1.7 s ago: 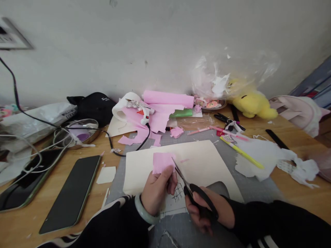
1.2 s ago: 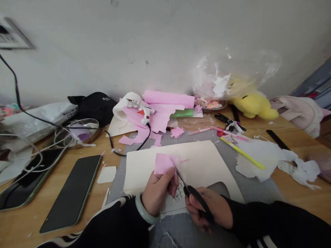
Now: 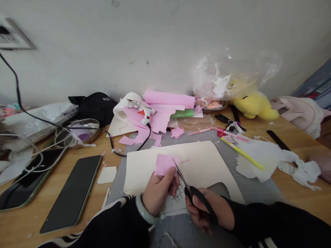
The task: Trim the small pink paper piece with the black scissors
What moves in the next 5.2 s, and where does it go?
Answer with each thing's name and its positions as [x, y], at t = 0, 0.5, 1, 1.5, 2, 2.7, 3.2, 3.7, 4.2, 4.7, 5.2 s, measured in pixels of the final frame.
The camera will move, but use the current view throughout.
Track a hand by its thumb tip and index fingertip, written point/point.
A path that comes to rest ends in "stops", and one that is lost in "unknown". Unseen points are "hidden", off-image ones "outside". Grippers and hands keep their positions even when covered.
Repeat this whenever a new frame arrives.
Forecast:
right hand: [194, 196]/[194, 211] [185, 194]/[192, 212] [186, 192]/[194, 210] [190, 189]/[194, 210] [189, 193]/[194, 210] [186, 195]/[193, 210] [190, 194]/[195, 211] [189, 191]/[193, 209] [188, 189]/[195, 211] [190, 188]/[195, 209] [190, 187]/[195, 209]

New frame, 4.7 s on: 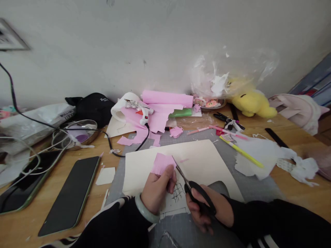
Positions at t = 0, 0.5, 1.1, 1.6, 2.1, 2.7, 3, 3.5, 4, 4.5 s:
left hand: [172, 164]/[175, 181] [173, 165]/[175, 182] [172, 163]/[174, 181] [173, 166]/[172, 185] [171, 163]/[175, 181] [171, 165]/[169, 189] [172, 166]/[170, 190] [170, 163]/[168, 184] stops

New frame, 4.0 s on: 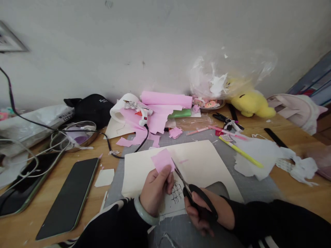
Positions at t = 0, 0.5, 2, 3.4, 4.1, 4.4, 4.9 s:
left hand: [170, 165]/[170, 183] [171, 166]/[169, 185] [172, 167]/[175, 185] [173, 167]/[176, 186] [170, 164]/[174, 182] [171, 166]/[175, 185] [172, 167]/[175, 186]

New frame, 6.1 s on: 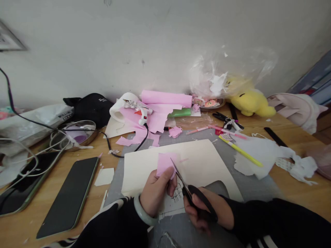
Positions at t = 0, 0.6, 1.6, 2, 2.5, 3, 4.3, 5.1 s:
left hand: [172, 166]/[176, 186] [171, 164]/[175, 184] [172, 166]/[175, 186] [170, 164]/[175, 176] [171, 165]/[173, 184] [171, 164]/[175, 183] stops
right hand: [193, 195]/[195, 212] [189, 192]/[194, 212] [188, 193]/[193, 212] [192, 193]/[193, 212] [190, 195]/[192, 212] [184, 193]/[191, 210] [191, 189]/[195, 209] [185, 190]/[192, 208]

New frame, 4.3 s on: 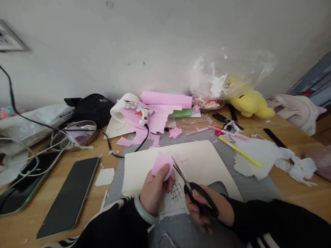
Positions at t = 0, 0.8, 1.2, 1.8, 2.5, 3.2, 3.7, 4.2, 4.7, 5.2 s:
right hand: [192, 190]/[195, 210] [185, 191]/[192, 209] [188, 193]/[193, 212] [183, 194]/[192, 211] [191, 196]/[194, 213] [189, 194]/[195, 214] [190, 197]/[193, 213] [184, 194]/[191, 213] [191, 196]/[195, 214] [189, 190]/[193, 213]

